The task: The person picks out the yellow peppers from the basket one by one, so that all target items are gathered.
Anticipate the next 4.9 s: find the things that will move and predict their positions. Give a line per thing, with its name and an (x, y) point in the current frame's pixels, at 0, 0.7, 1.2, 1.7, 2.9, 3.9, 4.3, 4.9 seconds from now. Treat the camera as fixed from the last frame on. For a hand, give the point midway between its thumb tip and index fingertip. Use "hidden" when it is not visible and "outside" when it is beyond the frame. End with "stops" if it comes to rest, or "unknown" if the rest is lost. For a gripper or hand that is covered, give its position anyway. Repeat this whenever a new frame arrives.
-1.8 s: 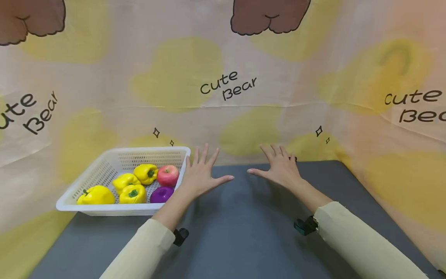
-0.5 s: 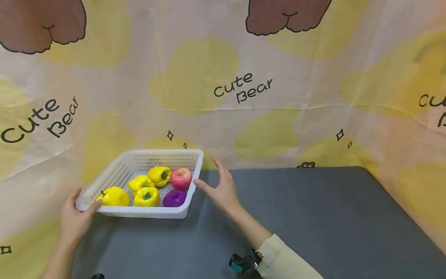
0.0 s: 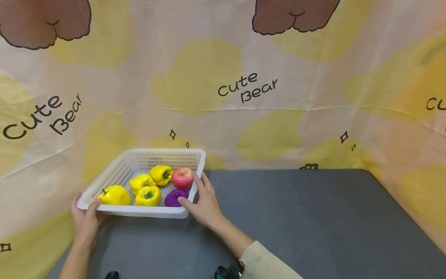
white plastic basket: (148, 184) (161, 183) (176, 183) (192, 183) (246, 182) (259, 180) stops
yellow bell pepper: (148, 197) (162, 198) (178, 197) (195, 197) (250, 196) (262, 194) stops
yellow bell pepper: (114, 197) (128, 197) (144, 196) (160, 195) (212, 196) (223, 194) stops
left hand: (85, 197) (100, 197) (119, 195) (136, 191) (193, 189) (205, 175) (204, 175) (204, 178)
right hand: (184, 184) (202, 186) (220, 186) (237, 187) (297, 185) (311, 182) stops

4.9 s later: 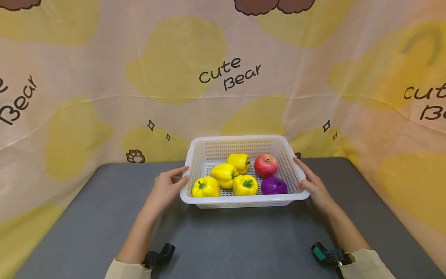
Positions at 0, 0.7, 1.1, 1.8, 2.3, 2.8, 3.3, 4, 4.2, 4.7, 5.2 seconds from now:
right hand: (295, 171) (286, 168) (253, 169) (242, 182) (242, 182) (240, 183) stops

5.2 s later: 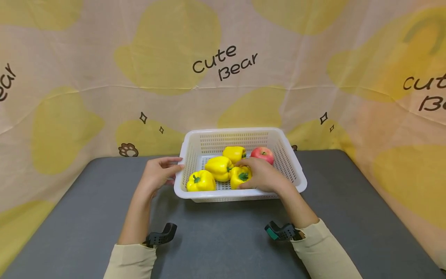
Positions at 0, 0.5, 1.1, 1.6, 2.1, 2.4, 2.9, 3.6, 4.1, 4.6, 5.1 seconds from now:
yellow bell pepper: (241, 177) (241, 174) (242, 173) (262, 156) (301, 148) (309, 151) (313, 157) (312, 160) (312, 159) (310, 157) (309, 152)
right hand: (234, 177) (232, 174) (234, 170) (257, 153) (297, 141) (304, 144) (308, 151) (308, 153) (309, 155) (309, 154) (311, 149)

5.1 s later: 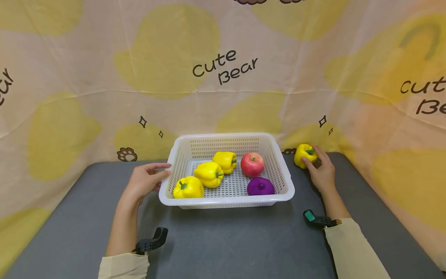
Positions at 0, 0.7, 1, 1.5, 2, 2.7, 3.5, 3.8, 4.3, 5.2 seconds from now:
right hand: (306, 153) (317, 146) (324, 136) (312, 127) (291, 129) (264, 130) (209, 146) (199, 154) (185, 172) (179, 186)

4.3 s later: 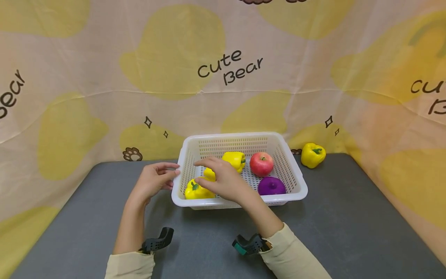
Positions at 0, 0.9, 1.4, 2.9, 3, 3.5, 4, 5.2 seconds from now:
yellow bell pepper: (199, 190) (199, 189) (200, 188) (195, 186) (195, 186) (203, 175) (221, 163) (329, 144)
right hand: (192, 174) (188, 187) (191, 186) (186, 179) (186, 179) (195, 168) (215, 157) (331, 134)

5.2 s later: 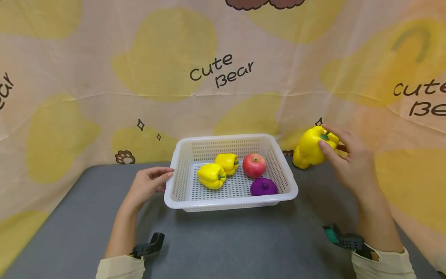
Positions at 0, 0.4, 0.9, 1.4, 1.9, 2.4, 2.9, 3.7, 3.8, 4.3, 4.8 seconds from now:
yellow bell pepper: (318, 145) (333, 145) (332, 154) (328, 163) (326, 167) stops
right hand: (319, 134) (334, 134) (333, 144) (327, 153) (326, 157) (328, 158) (327, 159) (329, 157) (329, 157) (327, 158) (327, 153)

